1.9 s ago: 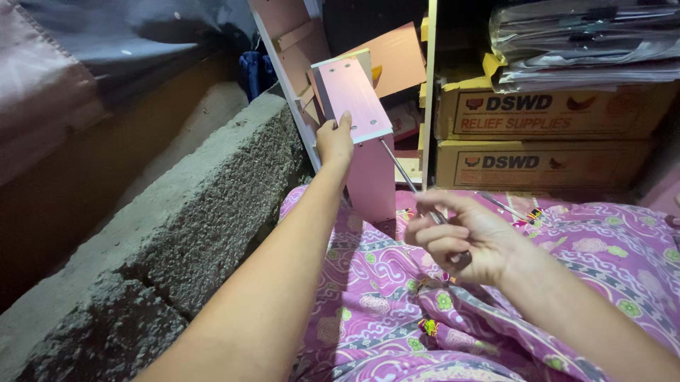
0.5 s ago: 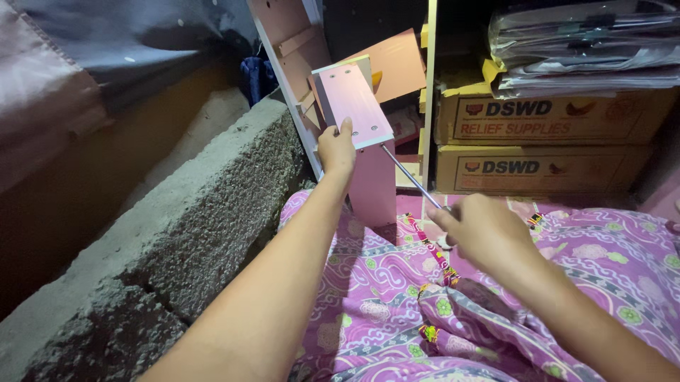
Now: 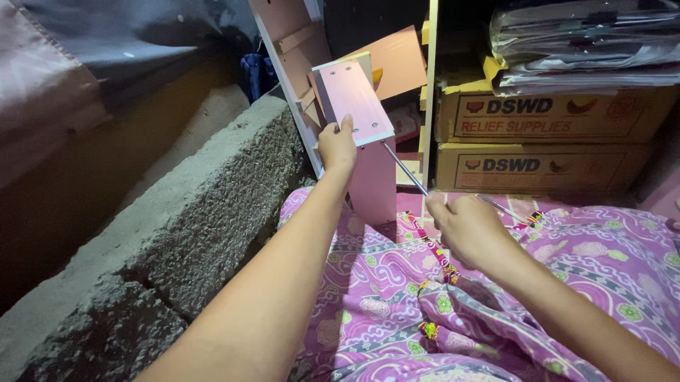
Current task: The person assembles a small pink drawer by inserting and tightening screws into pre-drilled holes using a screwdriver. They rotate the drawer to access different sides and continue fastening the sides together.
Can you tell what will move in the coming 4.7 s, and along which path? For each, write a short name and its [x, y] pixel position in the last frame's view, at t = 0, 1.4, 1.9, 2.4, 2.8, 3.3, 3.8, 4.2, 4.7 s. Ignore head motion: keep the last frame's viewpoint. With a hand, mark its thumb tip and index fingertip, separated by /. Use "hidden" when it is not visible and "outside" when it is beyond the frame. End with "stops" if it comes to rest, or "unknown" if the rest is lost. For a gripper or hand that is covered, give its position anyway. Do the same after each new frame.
long screwdriver: [429, 197] [429, 201] [423, 194] [432, 196] [441, 198] [448, 197] [437, 195] [427, 196] [428, 191]
left hand: [347, 116]/[348, 130] [348, 118]/[351, 142] stops
right hand: [429, 196]/[447, 239] [428, 204]/[449, 240] [431, 191]/[459, 208] [437, 194]/[433, 226] [427, 204]/[461, 233] [432, 200]/[465, 225] [433, 197]/[471, 239] [430, 196]/[447, 230] [430, 186]/[464, 203]

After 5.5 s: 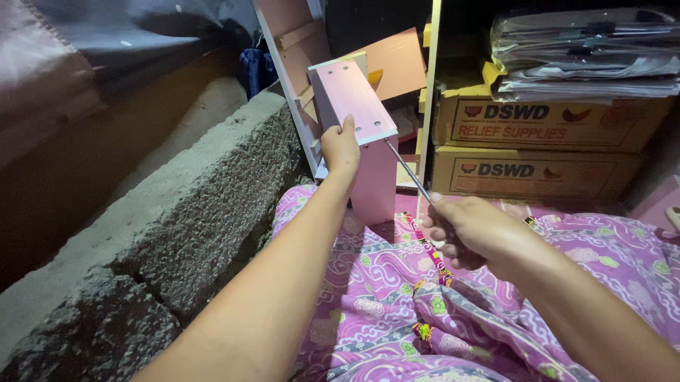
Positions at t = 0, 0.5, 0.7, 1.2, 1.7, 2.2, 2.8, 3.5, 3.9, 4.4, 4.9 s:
small pink drawer: [362, 139] [361, 140] [362, 141] [360, 142] [359, 140] [360, 141] [359, 140] [357, 133] [383, 132] [387, 139] [375, 136]
long screwdriver: [429, 199] [424, 203] [425, 204] [418, 199] [427, 194] [421, 198] [415, 198] [468, 203] [488, 207] [484, 180] [436, 144]
left hand: [349, 116]/[351, 139] [348, 117]/[350, 142] [348, 117]/[351, 142] [345, 118]/[349, 143] [345, 118]/[349, 142] [346, 118]/[349, 142] [345, 117]/[348, 137] [368, 118]/[362, 126] [396, 158]/[386, 158] [422, 195]/[405, 181] [419, 196]/[425, 188]
right hand: [434, 197]/[426, 225] [421, 196]/[430, 220] [421, 194]/[436, 216] [421, 190]/[435, 208] [432, 195]/[434, 211] [423, 203]/[424, 228] [417, 187]/[432, 208] [461, 207]/[479, 229] [473, 213]/[498, 240] [456, 192]/[465, 199] [406, 172]/[453, 139]

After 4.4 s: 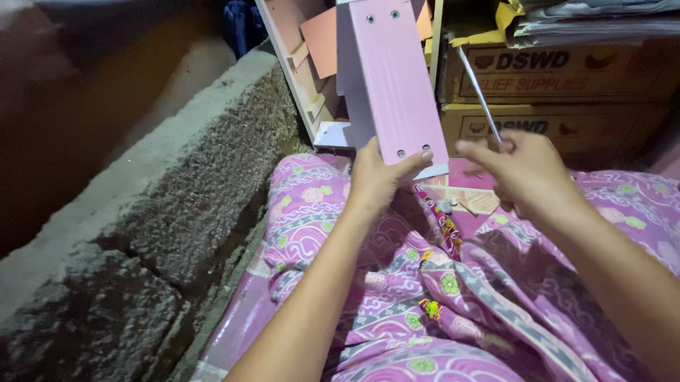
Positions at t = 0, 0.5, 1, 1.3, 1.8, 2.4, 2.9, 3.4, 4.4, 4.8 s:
small pink drawer: [385, 93] [371, 90] [385, 95] [365, 101] [364, 115] [389, 72] [357, 95] [358, 129] [373, 120] [368, 118]
long screwdriver: [496, 135] [440, 96] [461, 102] [440, 107] [433, 123] [508, 54] [499, 79] [491, 104] [451, 117] [441, 129]
left hand: [426, 155]/[406, 141] [421, 157]/[428, 148] [339, 131]/[347, 151] [255, 69]/[296, 106] [285, 112]/[305, 127] [291, 89]/[293, 104] [266, 152]/[272, 151] [279, 149]/[291, 156] [303, 119]/[316, 141] [286, 112]/[297, 140]
right hand: [465, 150]/[473, 157] [407, 131]/[459, 90] [432, 151]/[471, 119] [419, 154]/[442, 92] [440, 167]/[441, 91] [451, 91]/[493, 52] [452, 100]/[465, 116] [479, 97]/[464, 128] [424, 129]/[431, 134] [416, 139]/[423, 145]

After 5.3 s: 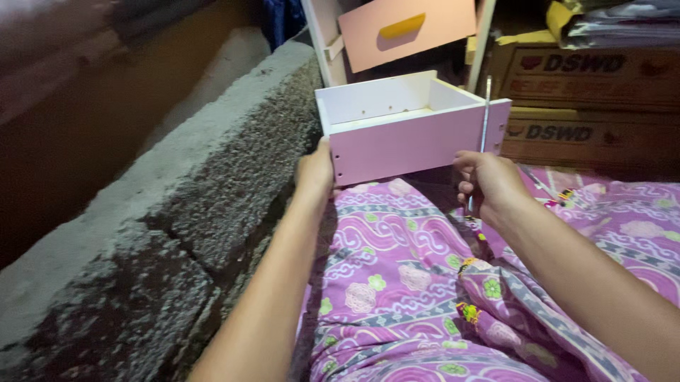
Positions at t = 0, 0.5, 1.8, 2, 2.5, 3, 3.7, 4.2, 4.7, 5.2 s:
long screwdriver: [482, 146] [586, 159] [582, 158] [541, 141] [419, 180] [420, 167] [414, 153] [404, 156] [381, 153] [388, 133]
left hand: [327, 137]/[336, 158] [467, 160]/[470, 158] [486, 163]/[486, 167] [373, 156]/[370, 165] [297, 138]/[312, 160] [339, 114]/[347, 146] [359, 125]/[367, 159] [359, 126]/[369, 160] [354, 131]/[349, 174] [348, 164]/[354, 179]
right hand: [456, 160]/[458, 158] [554, 169]/[550, 168] [570, 163]/[561, 170] [519, 152]/[519, 154] [417, 189]/[422, 195] [413, 173]/[421, 190] [393, 165]/[399, 181] [386, 167]/[400, 177] [379, 164]/[404, 135] [378, 155]/[394, 135]

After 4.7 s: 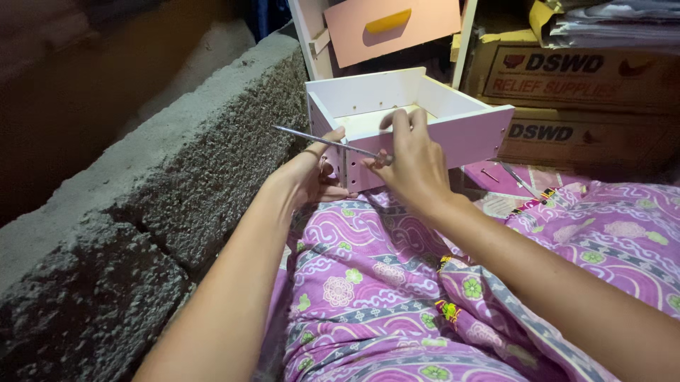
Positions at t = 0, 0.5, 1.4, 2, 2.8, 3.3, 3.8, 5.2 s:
long screwdriver: [363, 152] [371, 131] [358, 121] [446, 143] [432, 172] [432, 172] [431, 172] hidden
left hand: [337, 129]/[333, 173] [331, 163]/[338, 177] [328, 160]/[341, 170] [327, 159]/[336, 166] [331, 171]/[314, 182] [325, 166]/[318, 174] [342, 179]/[326, 180] [341, 181]/[330, 169]
right hand: [362, 163]/[387, 134] [361, 154]/[378, 134] [348, 142]/[366, 121] [421, 154]/[415, 174] [420, 177]/[405, 187] [420, 176]/[405, 187] [421, 177]/[405, 187] [450, 159]/[462, 161]

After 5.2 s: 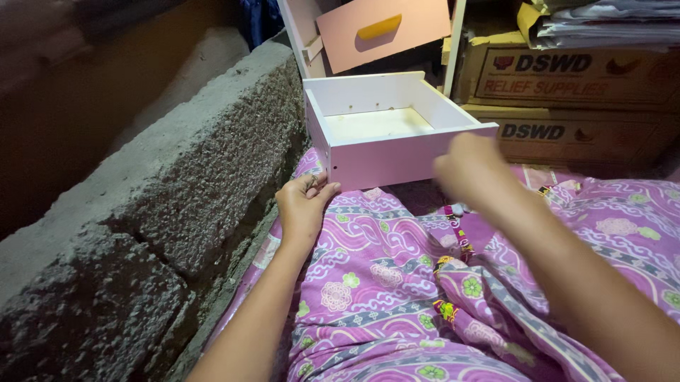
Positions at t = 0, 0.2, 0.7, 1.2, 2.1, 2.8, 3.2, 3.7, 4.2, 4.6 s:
long screwdriver: hidden [396, 167] [451, 159] [447, 170] [411, 186] [408, 193] [424, 197] [425, 205] [428, 206] [435, 222]
small metal screw: [318, 177] [314, 178] [360, 184] [409, 190] hidden [343, 182] [345, 178] [337, 172] [338, 169] hidden
left hand: [337, 185]/[326, 174] [337, 180]/[325, 171] [375, 129]/[370, 158] [405, 190]/[415, 195] [362, 168]/[371, 182] [353, 182]/[366, 190] [349, 182]/[356, 190] [342, 177]/[350, 182] [342, 172]/[350, 176] [338, 169]/[347, 172]
right hand: [444, 160]/[457, 161] [404, 174]/[407, 190] [451, 165]/[453, 182] [422, 175]/[421, 187] [396, 189]/[395, 205] [402, 200]/[409, 213] [407, 204]/[419, 219] [406, 211]/[420, 224] [411, 213]/[421, 224] [414, 219]/[430, 244]

